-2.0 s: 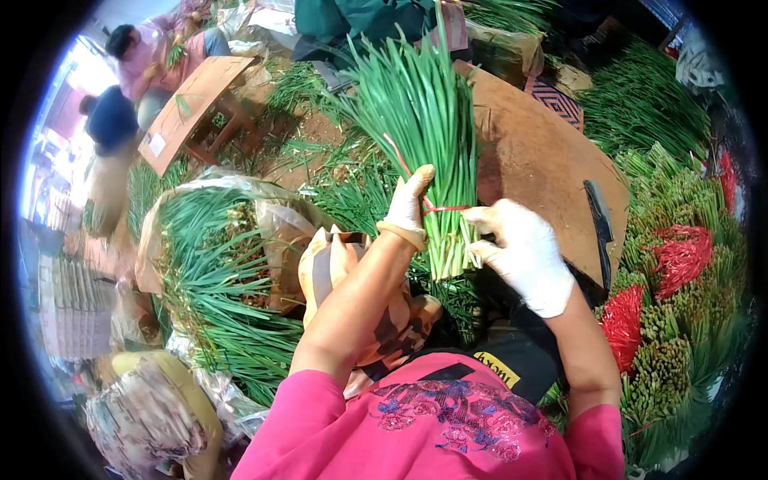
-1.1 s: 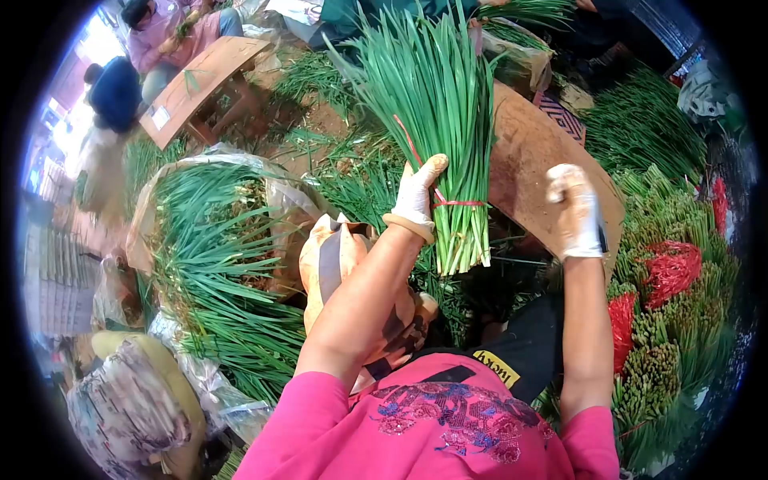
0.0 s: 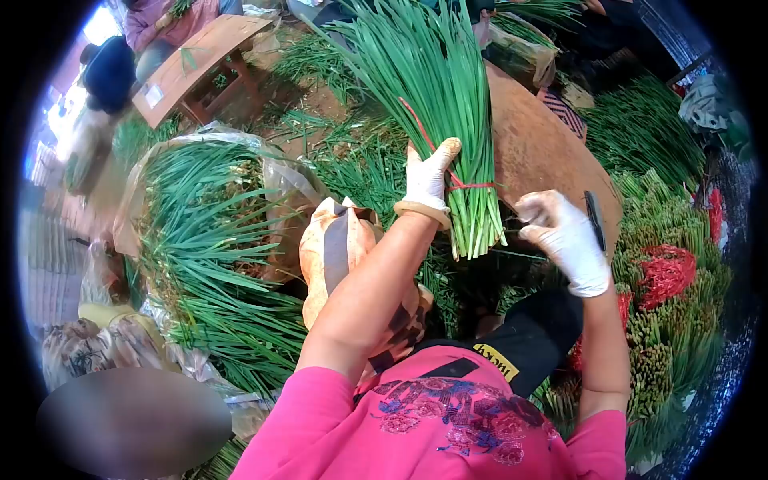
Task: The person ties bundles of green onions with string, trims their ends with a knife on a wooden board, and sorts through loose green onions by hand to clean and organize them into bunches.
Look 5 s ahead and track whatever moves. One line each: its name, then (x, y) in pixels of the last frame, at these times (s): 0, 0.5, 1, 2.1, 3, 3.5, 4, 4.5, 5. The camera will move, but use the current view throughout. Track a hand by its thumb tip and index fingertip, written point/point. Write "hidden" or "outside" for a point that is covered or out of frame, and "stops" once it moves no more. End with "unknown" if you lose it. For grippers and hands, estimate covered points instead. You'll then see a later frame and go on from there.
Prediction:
green onion bundle tied with red string: (442, 120) (442, 118) (454, 125) (432, 123) (436, 122) (466, 121) (444, 131) (453, 150) (468, 161)
left hand: (456, 142)/(437, 125) (452, 139)/(446, 125) (468, 148)/(447, 128) (415, 124)/(449, 118) (430, 130)/(451, 120) (455, 140)/(483, 137) (425, 148)/(453, 146) (427, 150)/(454, 150) (449, 160)/(468, 162)
right hand: (527, 231)/(527, 208) (540, 220)/(539, 213) (493, 156)/(503, 163) (519, 207)/(527, 192) (515, 262)/(511, 228) (577, 152)/(585, 123) (584, 134)/(581, 128) (592, 118)/(589, 124) (535, 120)/(528, 113)

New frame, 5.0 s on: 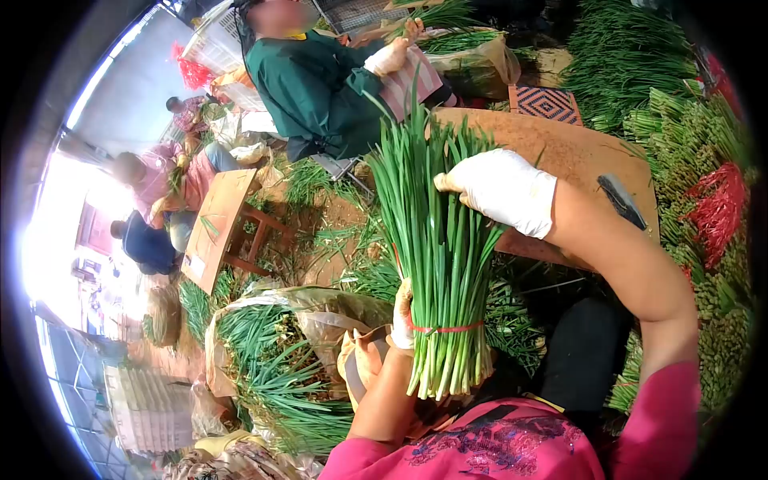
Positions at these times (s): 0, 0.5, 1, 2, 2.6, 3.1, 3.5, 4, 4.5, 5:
green onion bundle tied with red string: (442, 252) (457, 247) (480, 246) (376, 244) (489, 198) (489, 198) (489, 198) (489, 198) (489, 198) (498, 196)
left hand: (407, 280)/(433, 264) (422, 291)/(445, 282) (456, 304)/(469, 288) (357, 276)/(381, 245) (559, 268)/(564, 256) (537, 291)/(546, 264) (443, 212)/(438, 206) (429, 178)/(440, 190) (471, 166)/(471, 157) (567, 193)/(547, 168)
right hand: (461, 197)/(454, 191) (483, 97)/(475, 92) (459, 78)/(466, 78) (581, 205)/(577, 211) (592, 248)/(592, 256) (641, 227)/(633, 203) (631, 228)/(623, 216) (632, 237)/(624, 226) (637, 255)/(647, 230) (638, 263)/(646, 232)

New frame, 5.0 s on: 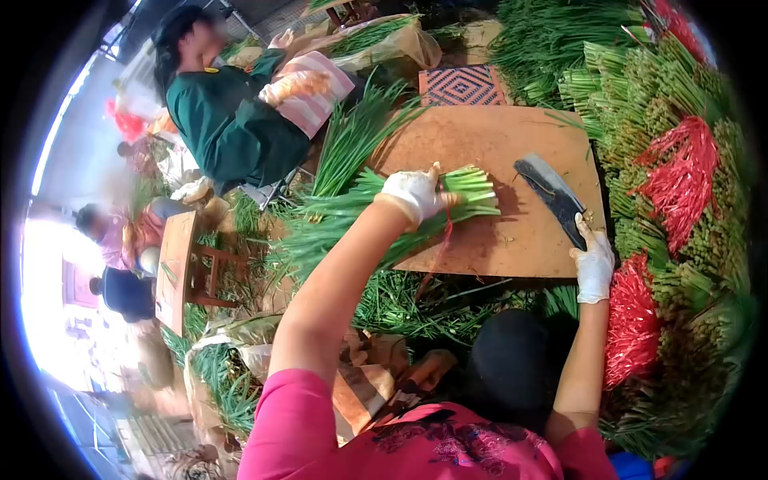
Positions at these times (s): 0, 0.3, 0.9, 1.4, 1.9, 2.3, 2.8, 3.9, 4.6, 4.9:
green onion bundle tied with red string: (390, 210) (387, 219) (387, 219) (387, 225) (381, 220) (399, 243) (396, 251) (305, 279) outside hidden
cleaver with dark handle: (556, 198) (551, 197) (510, 218) (502, 213) (525, 213) (561, 217) stops
left hand: (458, 198)/(437, 170) (469, 241)/(461, 181) (482, 222)/(476, 186) (491, 213)/(483, 185) (487, 210)/(460, 177) (395, 219)/(383, 212) (442, 243)/(417, 191) (176, 286)/(190, 265) (377, 426)/(356, 352) (447, 352)/(459, 342)
right hand: (576, 255)/(582, 219) (562, 244)/(577, 204) (513, 274)/(518, 255) (503, 256)/(499, 243) (538, 245)/(533, 245) (491, 252)/(478, 255) (460, 233)/(455, 231) (474, 263)/(445, 130) unknown

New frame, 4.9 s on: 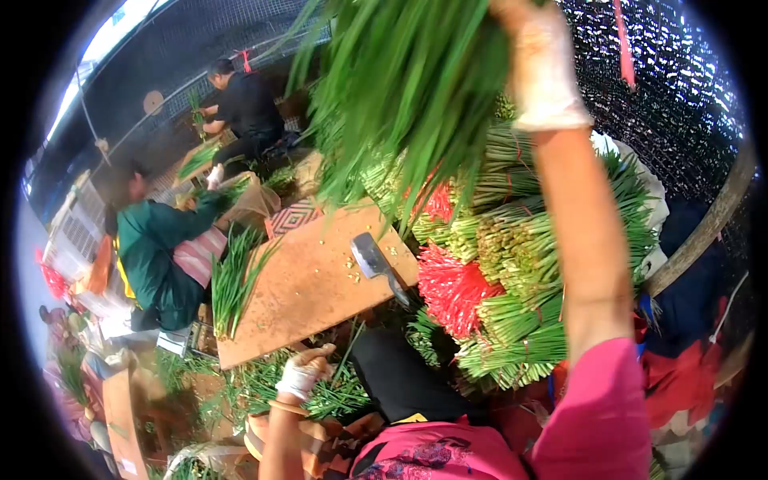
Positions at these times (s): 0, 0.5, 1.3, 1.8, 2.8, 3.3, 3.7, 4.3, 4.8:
green onion bundle tied with red string: (414, 78) (563, 167) hidden hidden hidden hidden hidden hidden hidden
left hand: (323, 359)/(329, 352) (304, 360)/(306, 349) (266, 401)/(272, 401) outside outside outside outside outside outside
right hand: outside (598, 185)/(573, 159) (550, 247)/(517, 217) (323, 440)/(298, 444) outside outside outside outside outside

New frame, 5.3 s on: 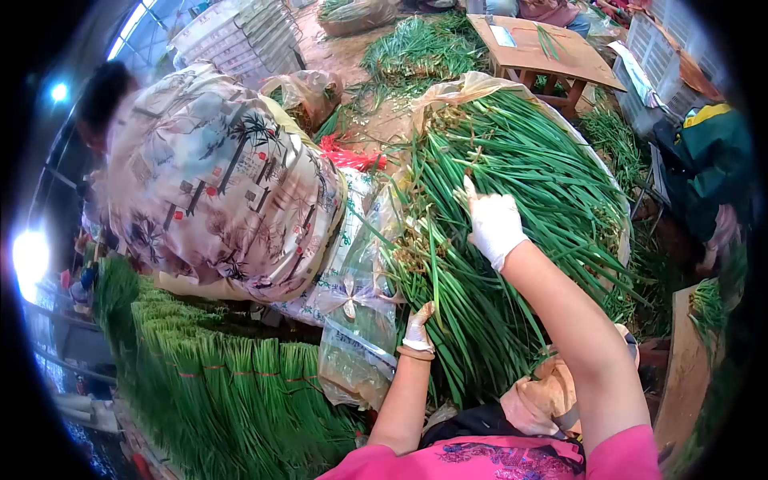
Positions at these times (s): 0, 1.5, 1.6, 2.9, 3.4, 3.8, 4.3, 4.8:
bunch of loose untrimmed green onions: (462, 306) (467, 370) (515, 409) (694, 421) (688, 411) (685, 402) (688, 394) hidden
left hand: (423, 305)/(432, 299) (465, 389)/(444, 353) (499, 423)/(485, 383) (688, 392)/(690, 404) (696, 362)/(689, 353) (707, 349)/(695, 352) (713, 377)/(707, 363) unknown
right hand: (472, 223)/(470, 183) (487, 346)/(485, 316) (566, 387)/(565, 358) (671, 451)/(680, 441) (681, 436)/(670, 442) (699, 422)/(692, 430) (722, 362)/(715, 360) unknown

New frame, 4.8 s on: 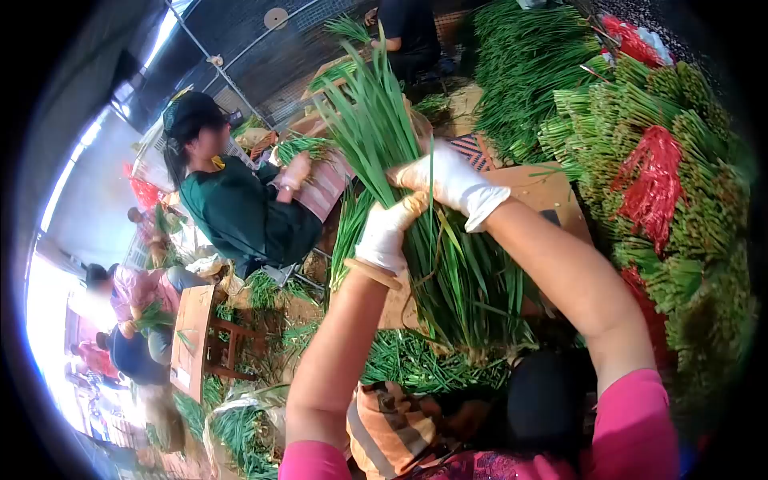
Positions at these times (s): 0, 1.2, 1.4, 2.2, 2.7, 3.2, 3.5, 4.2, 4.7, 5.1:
bunch of loose untrimmed green onions: (432, 228) (448, 259) (416, 396) (293, 478) outside outside (317, 471) (312, 478) (319, 470) (317, 471)
left hand: (422, 193)/(421, 176) (476, 244)/(447, 168) (363, 350)/(380, 270) outside/(219, 476) outside/(232, 477) (242, 473)/(241, 465) outside outside/(246, 476) outside/(249, 479) outside/(247, 479)
right hand: (385, 175)/(387, 160) (369, 178)/(367, 156) (281, 297)/(267, 272) (495, 380)/(496, 376) (307, 447)/(313, 458) (432, 452)/(429, 445) (476, 373)/(477, 374) (375, 423)/(376, 416) (486, 302)/(480, 297) (388, 417)/(398, 406)

